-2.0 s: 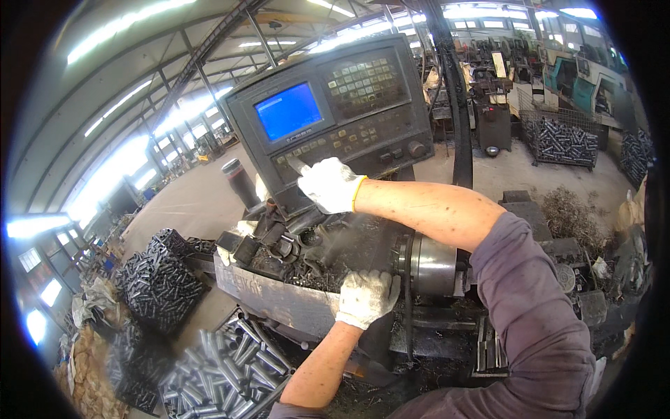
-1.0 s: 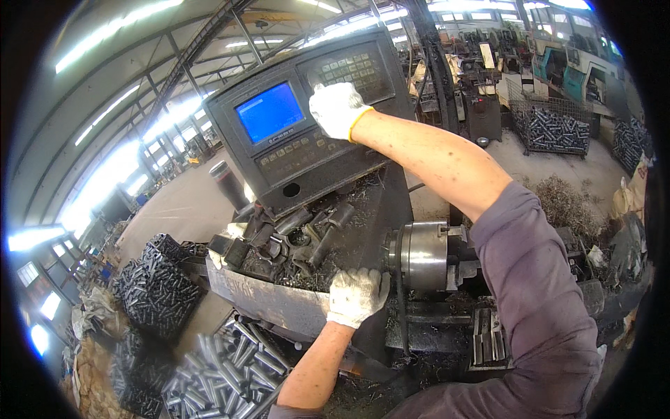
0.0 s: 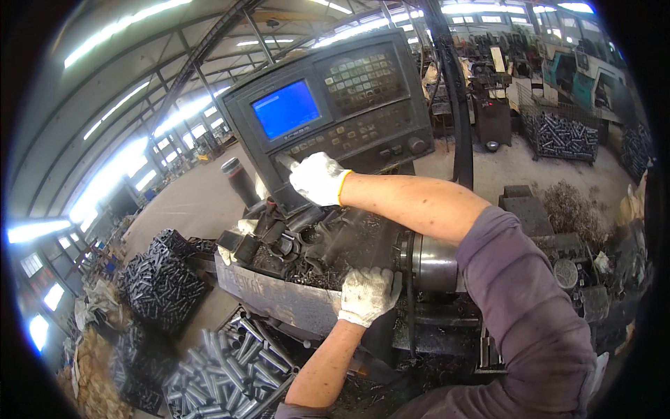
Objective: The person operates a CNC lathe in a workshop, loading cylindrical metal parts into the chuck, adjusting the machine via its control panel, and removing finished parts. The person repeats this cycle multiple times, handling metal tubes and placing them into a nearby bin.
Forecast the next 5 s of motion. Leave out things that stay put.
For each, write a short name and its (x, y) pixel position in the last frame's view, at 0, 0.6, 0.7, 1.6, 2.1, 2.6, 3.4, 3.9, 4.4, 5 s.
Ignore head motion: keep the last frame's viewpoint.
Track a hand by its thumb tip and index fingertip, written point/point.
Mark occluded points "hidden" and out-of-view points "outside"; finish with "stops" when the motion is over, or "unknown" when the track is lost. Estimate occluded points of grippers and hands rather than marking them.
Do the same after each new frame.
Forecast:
right hand: (304, 183)/(307, 179) (339, 112)/(340, 107) (344, 116)/(345, 114) (363, 138)/(369, 139) (351, 140)/(353, 139) (348, 134)/(352, 133) (361, 110)/(363, 108) (385, 121)/(384, 116) (398, 118)/(397, 113) (393, 89)/(395, 83)

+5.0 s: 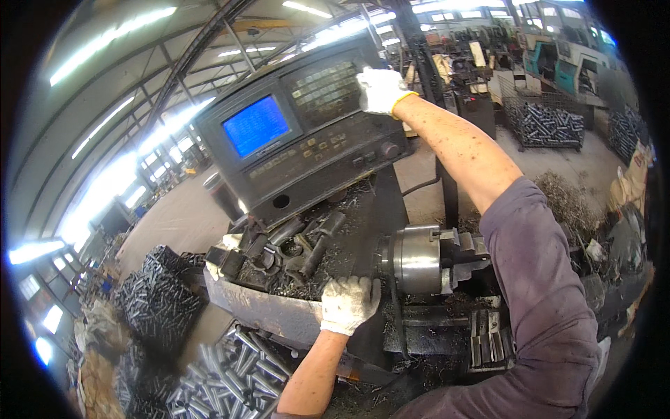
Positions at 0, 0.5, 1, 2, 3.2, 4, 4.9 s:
right hand: (364, 95)/(366, 89) (365, 97)/(365, 91) (366, 100)/(365, 93) (330, 152)/(331, 151) (330, 150)/(330, 146) (366, 119)/(367, 116) (367, 96)/(366, 89)

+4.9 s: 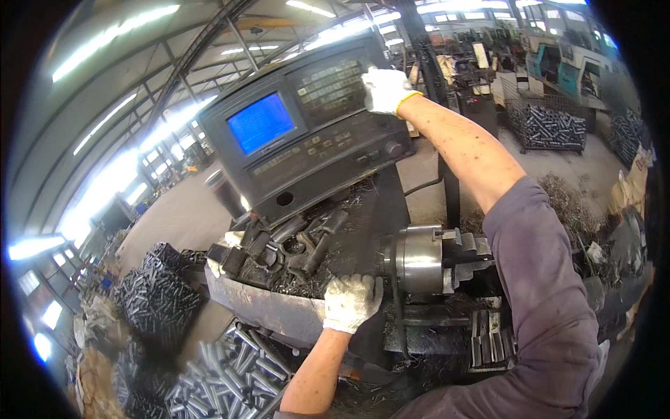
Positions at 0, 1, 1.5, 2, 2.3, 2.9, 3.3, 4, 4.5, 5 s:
right hand: (371, 95)/(371, 89) (371, 97)/(371, 91) (371, 99)/(371, 92) (342, 144)/(345, 139) (336, 149)/(337, 146) (348, 126)/(348, 122) (348, 119)/(347, 113) (370, 121)/(371, 119) (364, 107)/(363, 102) (362, 110)/(362, 107)

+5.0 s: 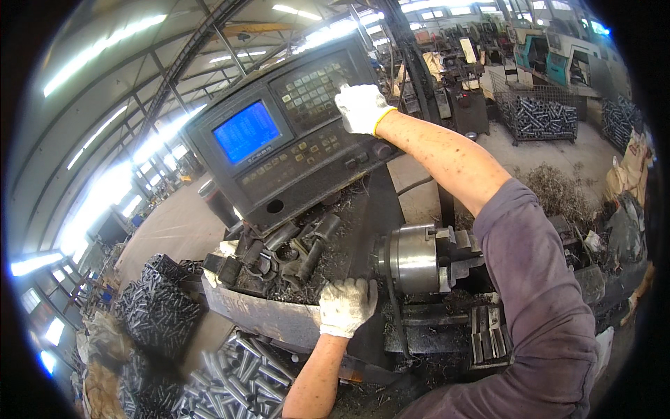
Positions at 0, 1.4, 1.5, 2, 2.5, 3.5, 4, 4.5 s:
right hand: (348, 112)/(348, 109) (348, 92)/(349, 89) (347, 100)/(348, 97) (337, 132)/(335, 127) (326, 121)/(327, 117) (363, 122)/(362, 118) (359, 121)/(360, 117) (349, 118)/(349, 113)

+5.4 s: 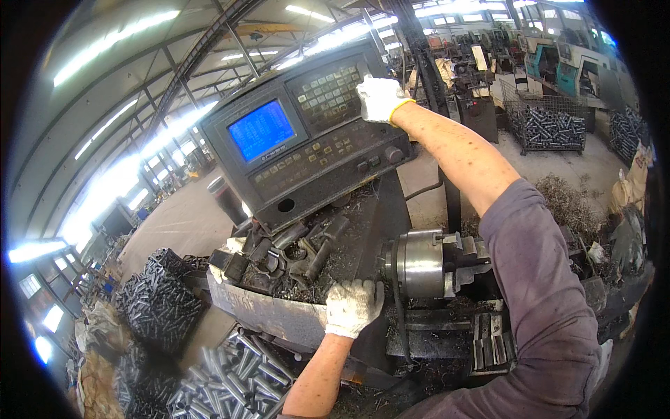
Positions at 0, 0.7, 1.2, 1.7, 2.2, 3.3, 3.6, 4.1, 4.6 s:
left hand: (378, 284)/(368, 295) (378, 283)/(367, 293) (378, 283)/(367, 293) (379, 284)/(369, 293) (380, 282)/(369, 292) (359, 279)/(349, 287) (409, 358)/(402, 361) outside outside
right hand: (367, 104)/(368, 98) (367, 140)/(367, 135) (349, 161)/(347, 156) (350, 158)/(350, 154) (360, 158)/(362, 156) (562, 260)/(558, 238) (575, 294)/(575, 281) (460, 414)/(454, 412) outside

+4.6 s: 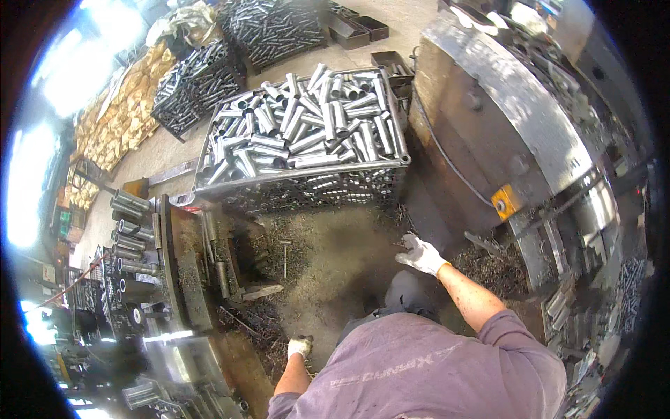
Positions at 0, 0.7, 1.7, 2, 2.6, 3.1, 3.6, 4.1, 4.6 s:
shiny steel tube: hidden (342, 161) (338, 359) (356, 406) outside stops
shiny steel tube: hidden hidden (354, 133) (290, 221) (211, 415) stops
left hand: (310, 336)/(306, 337) (313, 223)/(296, 207) (349, 351)/(347, 361) (354, 400)/(359, 406) outside outside outside stops
right hand: (397, 259)/(407, 236) (340, 183)/(344, 175) (362, 128)/(357, 122) (304, 217)/(298, 211) (237, 413)/(218, 413) (218, 393)/(207, 391) (160, 411)/(149, 411) (193, 418)/outside outside/(195, 418)

